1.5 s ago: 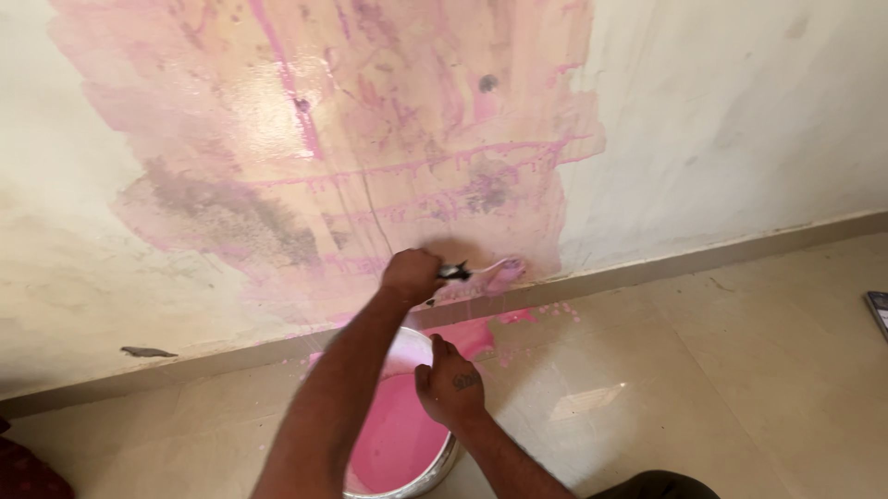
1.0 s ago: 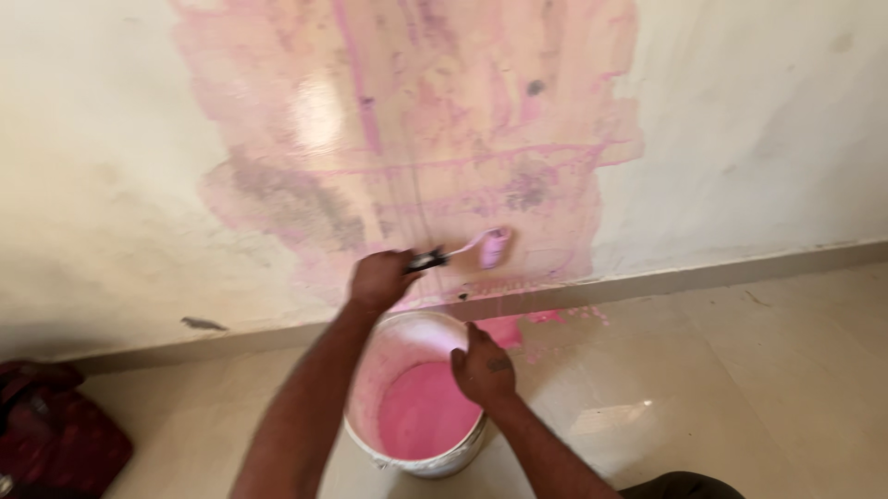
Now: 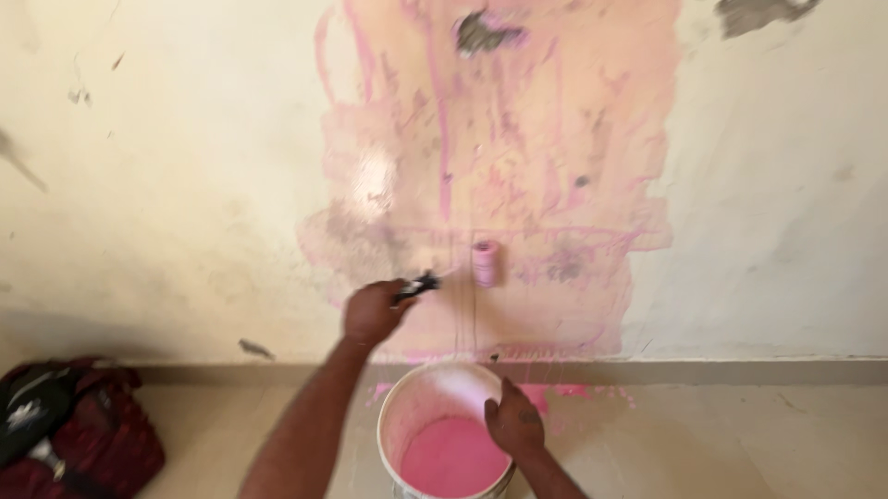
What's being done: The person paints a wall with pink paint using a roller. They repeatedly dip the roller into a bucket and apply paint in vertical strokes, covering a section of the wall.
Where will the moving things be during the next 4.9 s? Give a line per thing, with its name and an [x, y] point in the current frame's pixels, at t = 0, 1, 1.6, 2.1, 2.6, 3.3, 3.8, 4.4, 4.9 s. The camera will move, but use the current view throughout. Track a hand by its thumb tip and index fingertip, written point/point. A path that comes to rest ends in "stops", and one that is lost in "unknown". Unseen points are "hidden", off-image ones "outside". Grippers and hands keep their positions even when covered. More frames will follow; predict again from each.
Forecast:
small paint roller with black handle: [448, 274] [299, 225] [433, 157] [617, 17] [431, 34] outside [349, 201] [354, 308] [340, 93]
left hand: [416, 300]/[406, 285] [267, 268]/[249, 256] [401, 198]/[384, 188] [579, 62]/[552, 74] [400, 84]/[382, 85] [334, 24]/[336, 72] [349, 248]/[346, 251] [355, 345]/[354, 354] [342, 140]/[340, 160]

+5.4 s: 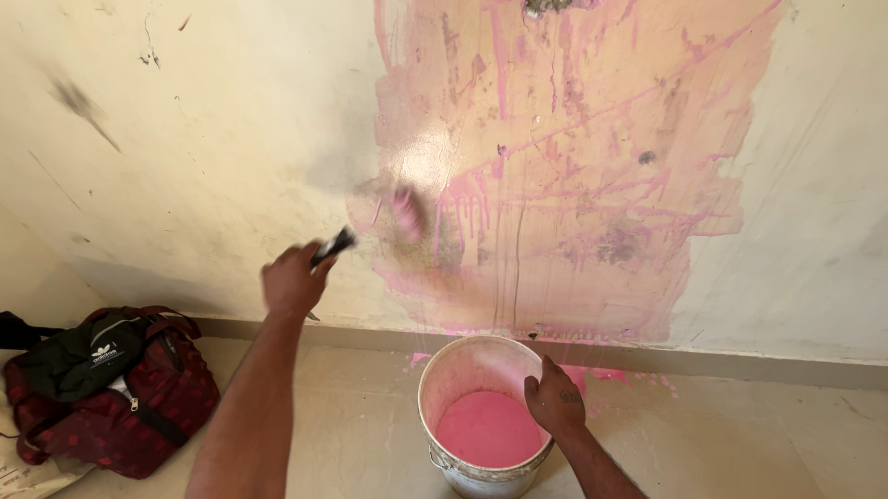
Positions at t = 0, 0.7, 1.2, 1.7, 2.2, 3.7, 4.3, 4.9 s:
small paint roller with black handle: [362, 231] [541, 244] [442, 237] [360, 236] [566, 156] [492, 105] [560, 149] [376, 244]
left hand: [334, 258]/[320, 246] [507, 262]/[496, 246] [411, 256]/[401, 238] [327, 263]/[314, 248] [525, 181]/[512, 164] [451, 132]/[436, 119] [520, 176]/[505, 162] [349, 277]/[335, 266]

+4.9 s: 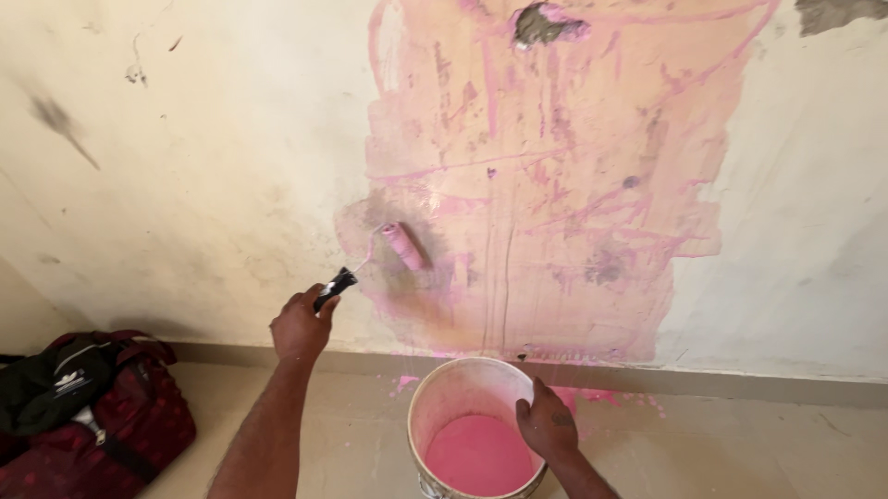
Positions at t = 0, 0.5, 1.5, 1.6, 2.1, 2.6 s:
small paint roller with black handle: [364, 265] [410, 261] [375, 47] [376, 108] [376, 329] [372, 343]
left hand: [336, 299]/[321, 287] [400, 300]/[386, 296] [381, 91]/[370, 115] [378, 157]/[362, 166] [375, 361]/[366, 368] [372, 377]/[364, 389]
right hand: [518, 396]/[536, 372] [518, 400]/[535, 376] [513, 398]/[532, 375] [515, 398]/[533, 374] [534, 401]/[549, 376] [537, 403]/[551, 378]

